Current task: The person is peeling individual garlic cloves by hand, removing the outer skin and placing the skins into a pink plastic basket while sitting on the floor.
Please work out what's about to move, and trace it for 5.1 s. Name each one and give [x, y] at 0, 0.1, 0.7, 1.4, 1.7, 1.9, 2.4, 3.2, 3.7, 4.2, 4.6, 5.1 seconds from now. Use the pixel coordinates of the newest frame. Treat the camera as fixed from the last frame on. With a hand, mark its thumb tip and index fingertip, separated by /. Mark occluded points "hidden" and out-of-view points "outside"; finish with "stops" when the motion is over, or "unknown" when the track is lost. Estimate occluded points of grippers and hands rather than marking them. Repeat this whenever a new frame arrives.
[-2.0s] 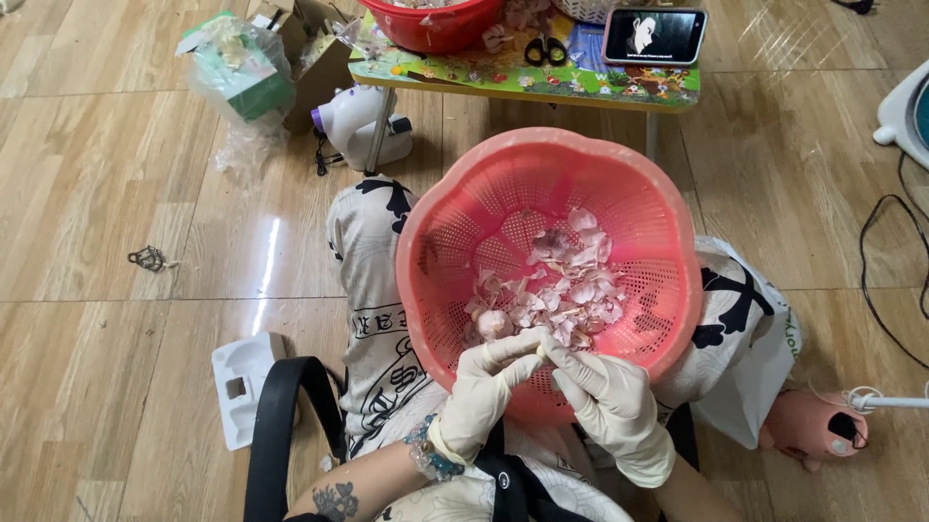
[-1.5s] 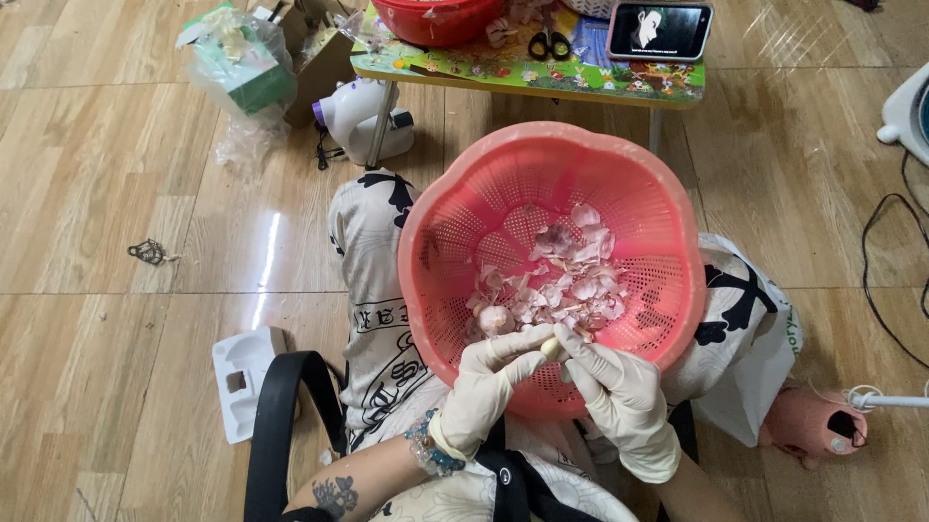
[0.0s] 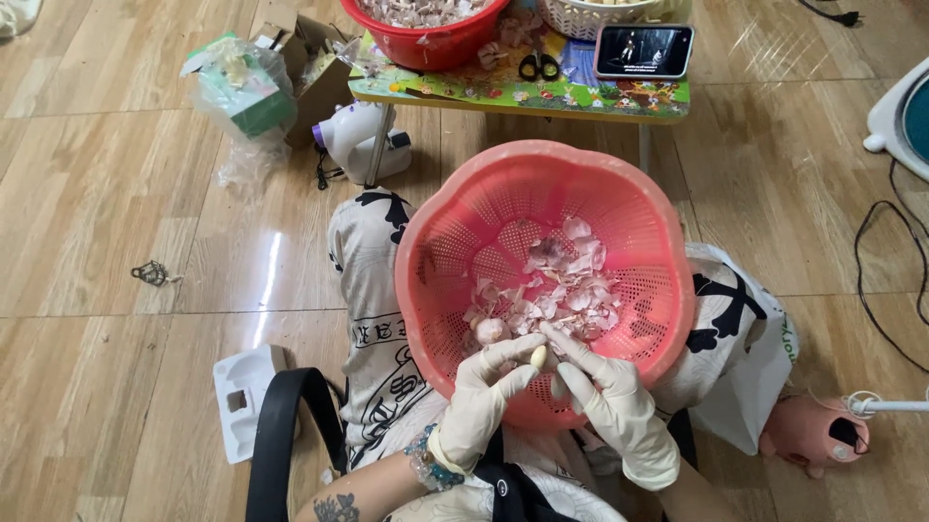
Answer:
pale peeled garlic clove: [539, 357] [536, 353] [515, 351] hidden hidden hidden hidden hidden hidden hidden hidden hidden
small wooden-handled knife: [576, 380] [576, 379] [600, 393] [609, 382] [604, 392] [603, 393] [620, 381] [663, 363] [657, 361] [585, 365] [583, 368] [590, 364]
left hand: [534, 375]/[540, 343] [533, 369]/[539, 339] [521, 373]/[521, 334] [592, 285]/[615, 257] outside outside [555, 176]/[571, 120] [501, 318]/[498, 274] [544, 352]/[546, 344] [549, 362]/[552, 331] [539, 360]/[542, 330] [535, 367]/[543, 337]
right hand: [562, 373]/[544, 329] [565, 373]/[546, 338] [592, 364]/[561, 328] [599, 354]/[571, 324] [597, 362]/[562, 337] [605, 356]/[572, 332] [619, 349]/[590, 324] [700, 341]/[663, 312] [691, 326]/[651, 302] [555, 368]/[553, 322] [551, 373]/[547, 340] [557, 366]/[549, 338]

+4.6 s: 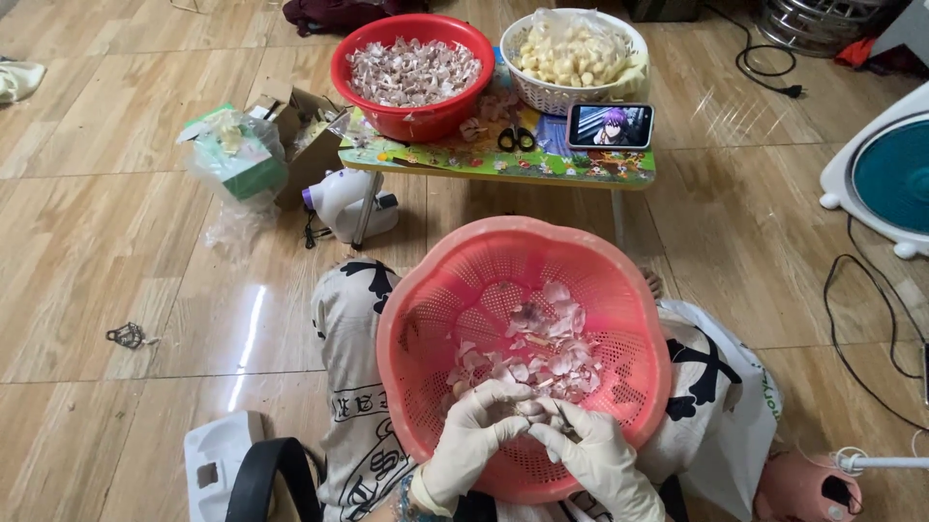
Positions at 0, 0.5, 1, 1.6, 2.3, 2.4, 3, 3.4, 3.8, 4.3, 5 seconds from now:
small wooden-handled knife: [569, 431] [576, 427] [574, 436] [589, 447] [581, 449] [580, 450] [579, 448] [575, 444] [589, 452] [592, 445] [600, 447]
partial garlic bulb: [530, 410] [533, 412] [527, 435] [526, 419] [524, 428] [523, 431] [525, 428] [526, 429] [533, 431] [538, 439] [518, 429]
left hand: [523, 425]/[525, 393] [519, 432]/[527, 400] [517, 454]/[509, 439] [535, 459]/[536, 410] [540, 463]/[522, 438] [539, 467]/[526, 441] [545, 460]/[528, 439] [540, 460]/[524, 447] [543, 472]/[540, 449] [544, 478]/[534, 457] [543, 448]/[542, 411]
right hand: [537, 437]/[532, 401] [542, 430]/[534, 399] [540, 444]/[526, 427] [548, 436]/[547, 414] [547, 446]/[548, 424] [542, 449]/[541, 432] [539, 441]/[539, 434] [540, 439]/[534, 432] [567, 420]/[552, 420] [582, 402]/[560, 411] [602, 392]/[561, 395]

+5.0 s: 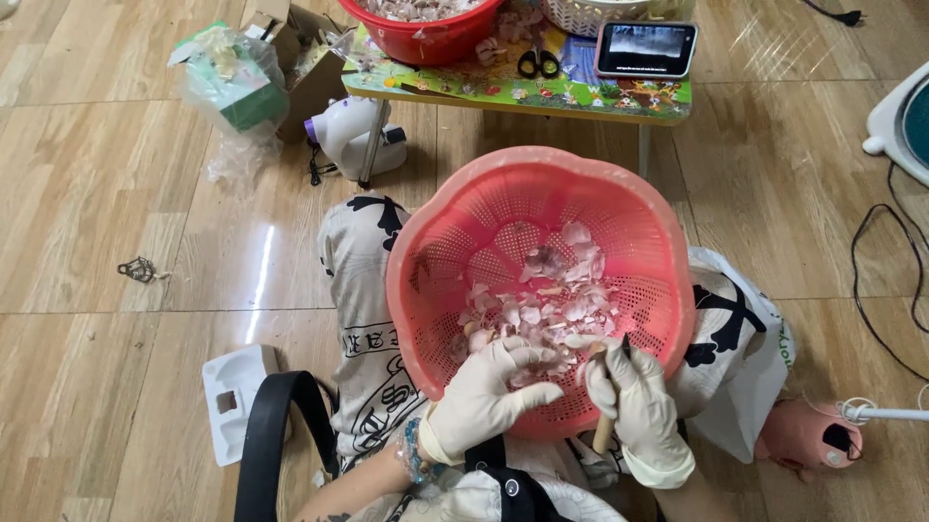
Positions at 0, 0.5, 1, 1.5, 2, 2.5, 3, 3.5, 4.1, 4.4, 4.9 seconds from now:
small wooden-handled knife: [611, 396] [591, 387] [591, 391] [590, 391] [602, 388] [589, 396] [585, 419] [593, 399] [583, 400] [585, 394] [575, 385]
pink-skinned garlic clove: [594, 365] [560, 378] [553, 381] [552, 386] [558, 377] [553, 393] [546, 401] [548, 393] [540, 393] [536, 388] [530, 379]
left hand: [554, 396]/[554, 360] [541, 390]/[529, 390] [547, 397]/[537, 391] [546, 409]/[540, 405] [539, 405]/[535, 396] [536, 412]/[528, 415] [531, 416]/[530, 422] [534, 411]/[541, 389] [545, 418]/[535, 403] [539, 411]/[533, 402] [536, 395]/[533, 388]
right hand: [616, 342]/[573, 344] [547, 402]/[541, 350] [553, 389]/[545, 365] [556, 392]/[541, 375] [563, 391]/[549, 361] [549, 399]/[541, 382] [558, 387]/[538, 384] [554, 400]/[538, 375] [542, 400]/[535, 375] [543, 393]/[533, 369] [542, 389]/[531, 361]

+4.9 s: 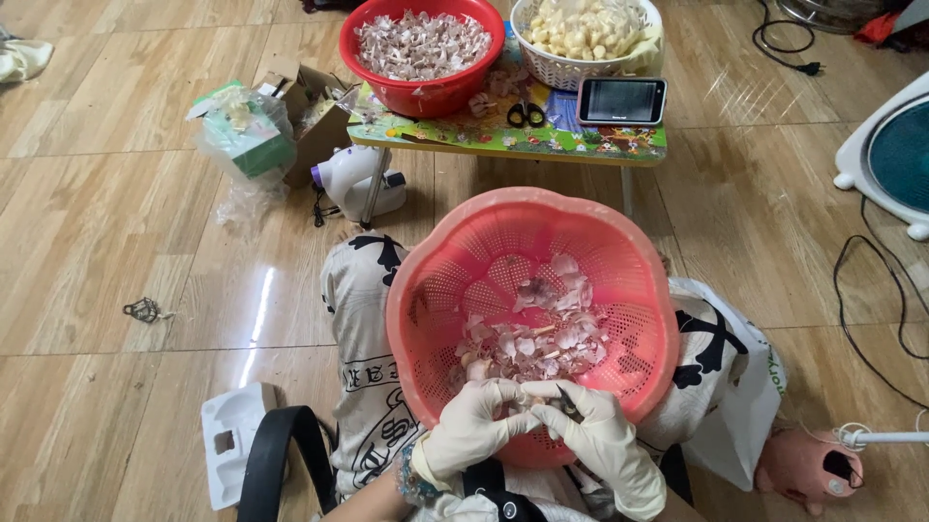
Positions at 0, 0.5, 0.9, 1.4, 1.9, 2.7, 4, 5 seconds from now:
small wooden-handled knife: [572, 410] [570, 397] [568, 399] [577, 391] [606, 411] [612, 418] [596, 421] [581, 414]
pink-skinned garlic clove: [528, 405] [527, 396] [527, 395] [534, 416] [537, 433] hidden hidden [525, 370]
left hand: [534, 421]/[531, 413] [517, 394]/[533, 404] [520, 390]/[537, 395] [530, 416]/[534, 429] [538, 426]/[529, 447] [546, 454]/[529, 465] [540, 435]/[526, 444] [511, 377]/[517, 364]
right hand: [540, 414]/[529, 387] [542, 394]/[522, 383] [544, 399]/[518, 381] [555, 388]/[524, 376] [586, 370]/[553, 365] [600, 361]/[557, 366] [572, 376]/[539, 368] [554, 386]/[525, 354]

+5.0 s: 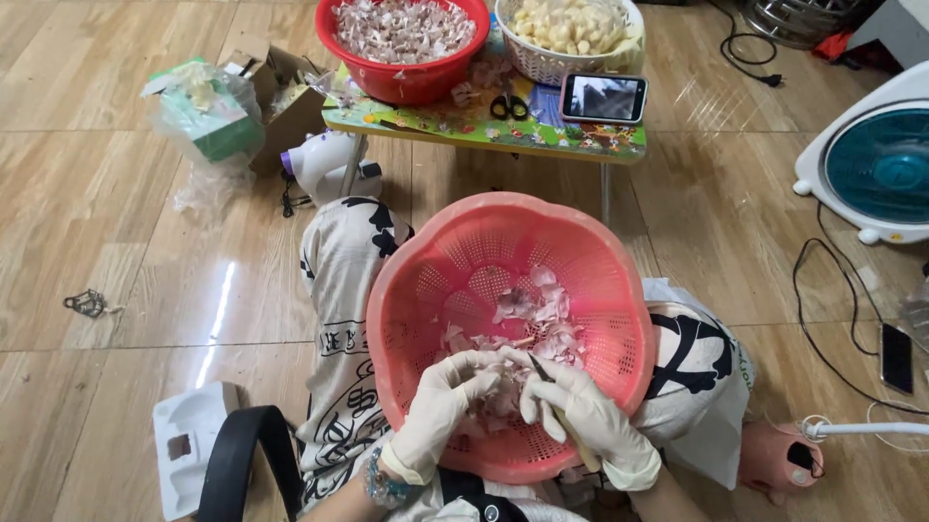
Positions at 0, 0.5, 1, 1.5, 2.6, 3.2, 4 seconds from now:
small wooden-handled knife: [563, 415] [561, 411] [549, 417] [551, 428] hidden hidden [535, 413]
pink-skinned garlic clove: [507, 370] [507, 364] [505, 372] [514, 388] [516, 398] [518, 405] [515, 396]
left hand: [493, 377]/[498, 363] [490, 373]/[503, 354] [498, 379]/[512, 368] [504, 394]/[517, 387] [512, 401]/[526, 395] [509, 406]/[525, 400] [506, 401]/[518, 389]
right hand: [536, 386]/[507, 354] [543, 373]/[510, 344] [538, 395]/[508, 350] [535, 408]/[506, 359] [526, 415]/[503, 377] [538, 418]/[500, 388] [523, 412]/[501, 378]

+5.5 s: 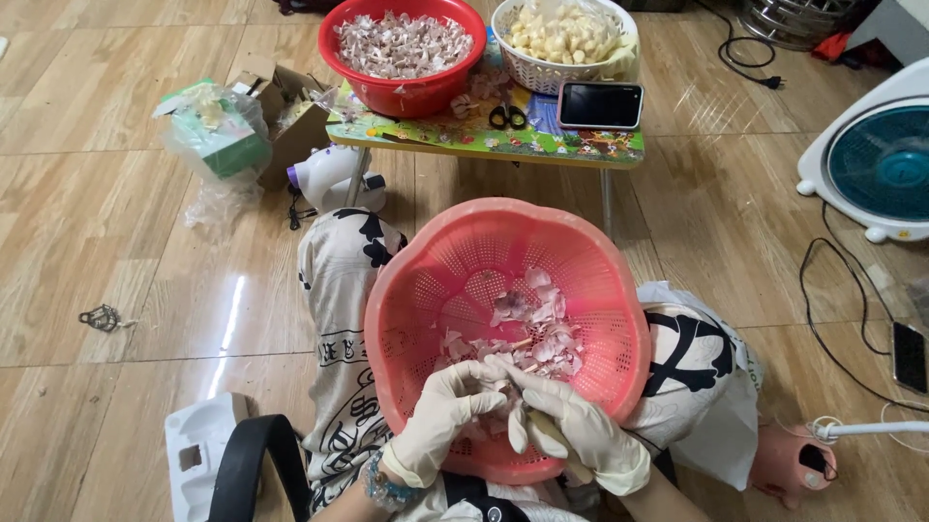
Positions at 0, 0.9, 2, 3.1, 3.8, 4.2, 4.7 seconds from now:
pink-skinned garlic clove: [507, 390] [511, 397] [500, 378] [507, 388] [498, 374] stops
left hand: [497, 401]/[498, 380] [503, 407]/[503, 390] [489, 383]/[497, 366] [499, 400]/[505, 383] [492, 385]/[499, 357] [489, 380]/[500, 358] [491, 385]/[502, 366]
right hand: [530, 390]/[493, 367] [527, 403]/[489, 371] [525, 393]/[490, 374] [526, 388]/[496, 365] [529, 404]/[501, 366] [522, 412]/[498, 369] [525, 413]/[496, 378]

